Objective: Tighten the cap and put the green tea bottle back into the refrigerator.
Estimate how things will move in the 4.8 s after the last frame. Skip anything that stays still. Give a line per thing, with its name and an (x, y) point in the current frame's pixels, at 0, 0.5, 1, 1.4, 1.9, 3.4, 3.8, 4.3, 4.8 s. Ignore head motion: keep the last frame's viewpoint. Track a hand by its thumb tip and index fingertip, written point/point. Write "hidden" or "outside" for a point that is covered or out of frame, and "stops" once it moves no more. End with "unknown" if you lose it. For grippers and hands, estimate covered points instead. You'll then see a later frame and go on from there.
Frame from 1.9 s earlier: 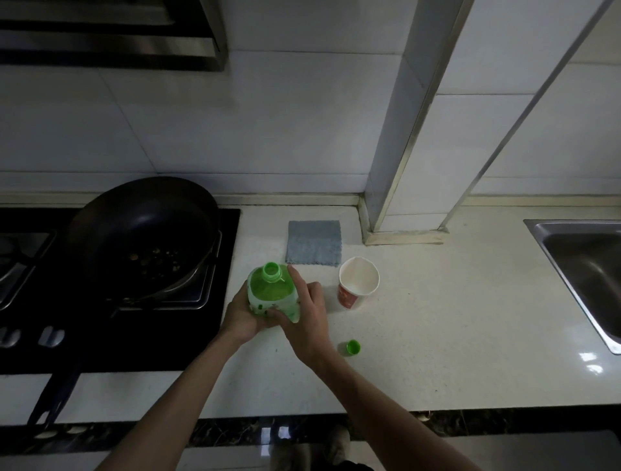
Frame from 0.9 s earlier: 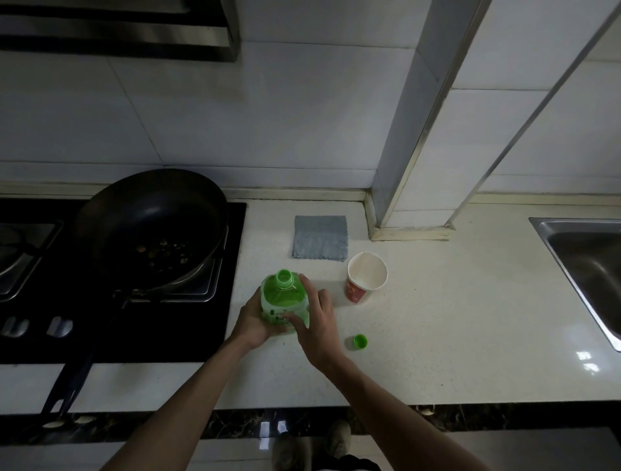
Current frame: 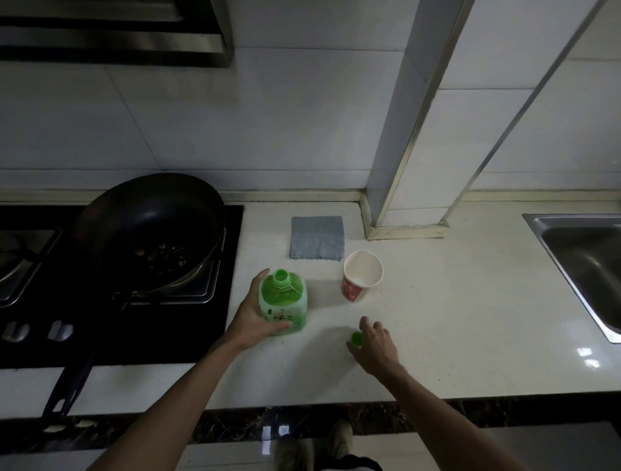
green bottle cap: (357, 338) (305, 283) (274, 277) (276, 277) (276, 281) (278, 274) (283, 275) (288, 276) (283, 268)
left hand: (291, 329)/(271, 273) (292, 316)/(282, 276) (291, 315)/(279, 275) (293, 315)/(281, 276) (293, 314)/(280, 277) (293, 315)/(278, 276) (297, 315)/(285, 275) (299, 313)/(285, 273) (249, 295)/(260, 294)
right hand: (346, 340)/(360, 323) (304, 289)/(305, 275) (275, 281)/(275, 263) (281, 278)/(272, 269) (291, 279)/(268, 277) (271, 285)/(277, 268) (274, 289)/(275, 270) (279, 303)/(282, 266) (279, 310)/(283, 265)

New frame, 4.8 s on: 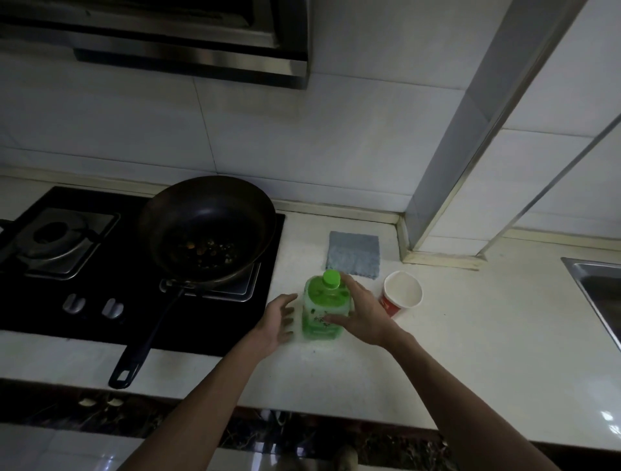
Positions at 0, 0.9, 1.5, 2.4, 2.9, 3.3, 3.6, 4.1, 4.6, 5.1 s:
green tea bottle: (325, 308) (273, 209) outside hidden hidden hidden hidden hidden hidden hidden
green bottle cap: (332, 278) (262, 116) hidden hidden hidden hidden hidden hidden hidden hidden
left hand: (294, 299)/(302, 300) (235, 236)/(268, 244) outside unknown
right hand: (325, 317)/(331, 275) (282, 211)/(281, 141) unknown

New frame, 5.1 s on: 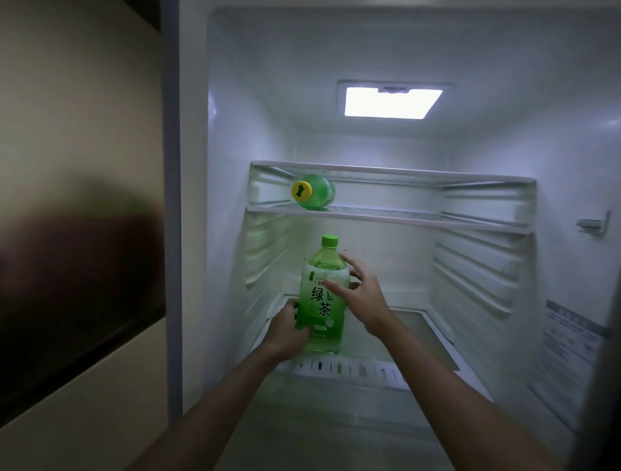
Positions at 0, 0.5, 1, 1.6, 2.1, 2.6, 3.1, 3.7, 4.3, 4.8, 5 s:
left hand: (313, 326)/(308, 306) (314, 311)/(307, 295) (315, 302)/(290, 275) (318, 372)/(298, 331) outside/(277, 415) outside unknown
right hand: (324, 283)/(336, 254) (320, 272)/(332, 248) (325, 284)/(350, 254) (349, 366)/(364, 325) outside/(399, 408) unknown

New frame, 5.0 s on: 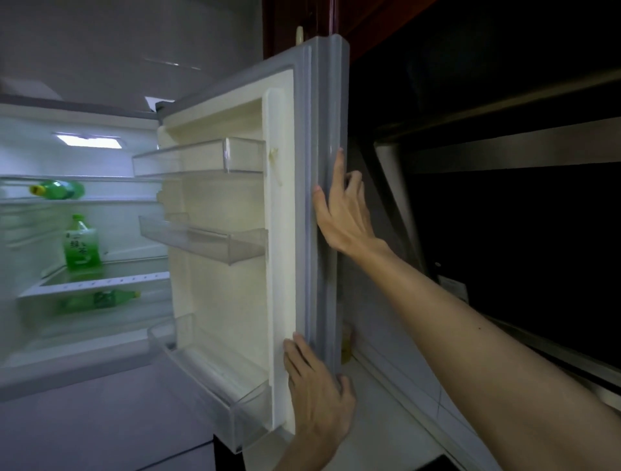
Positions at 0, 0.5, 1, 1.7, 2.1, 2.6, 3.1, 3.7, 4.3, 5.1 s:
upper refrigerator door: (247, 240) (251, 239) (245, 241) (127, 245) (97, 226) (84, 222) (81, 221) (74, 225) (52, 229) (20, 236)
left hand: (339, 369)/(290, 331) (322, 356)/(268, 324) (257, 377)/(206, 341) outside outside outside outside outside outside outside
right hand: (316, 185)/(343, 147) (293, 183)/(327, 141) (219, 182)/(259, 131) outside outside outside outside outside outside outside

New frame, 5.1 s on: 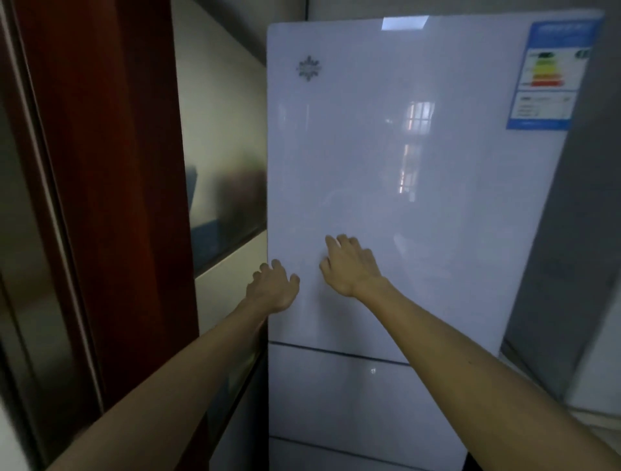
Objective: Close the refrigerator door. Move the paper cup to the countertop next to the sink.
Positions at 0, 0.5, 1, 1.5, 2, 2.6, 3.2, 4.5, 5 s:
left hand: (294, 273)/(276, 264) (304, 345)/(284, 323) outside/(238, 452) outside unknown
right hand: (326, 257)/(330, 240) (358, 356)/(367, 326) outside/(406, 455) unknown

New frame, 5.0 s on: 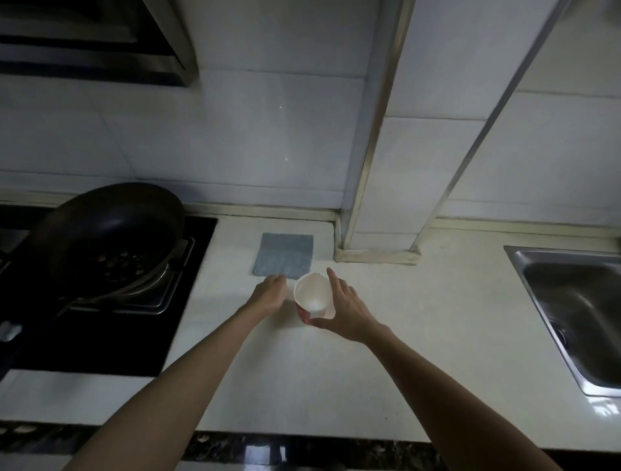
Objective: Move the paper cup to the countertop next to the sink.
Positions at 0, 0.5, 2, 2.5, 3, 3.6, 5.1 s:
red and white paper cup: (312, 296) (312, 294) (558, 292) outside outside outside outside
left hand: (279, 275)/(279, 283) (277, 282)/(292, 301) (476, 270)/(481, 294) outside outside outside outside
right hand: (302, 323)/(328, 267) (298, 315)/(319, 277) (514, 295)/(567, 263) outside outside outside outside

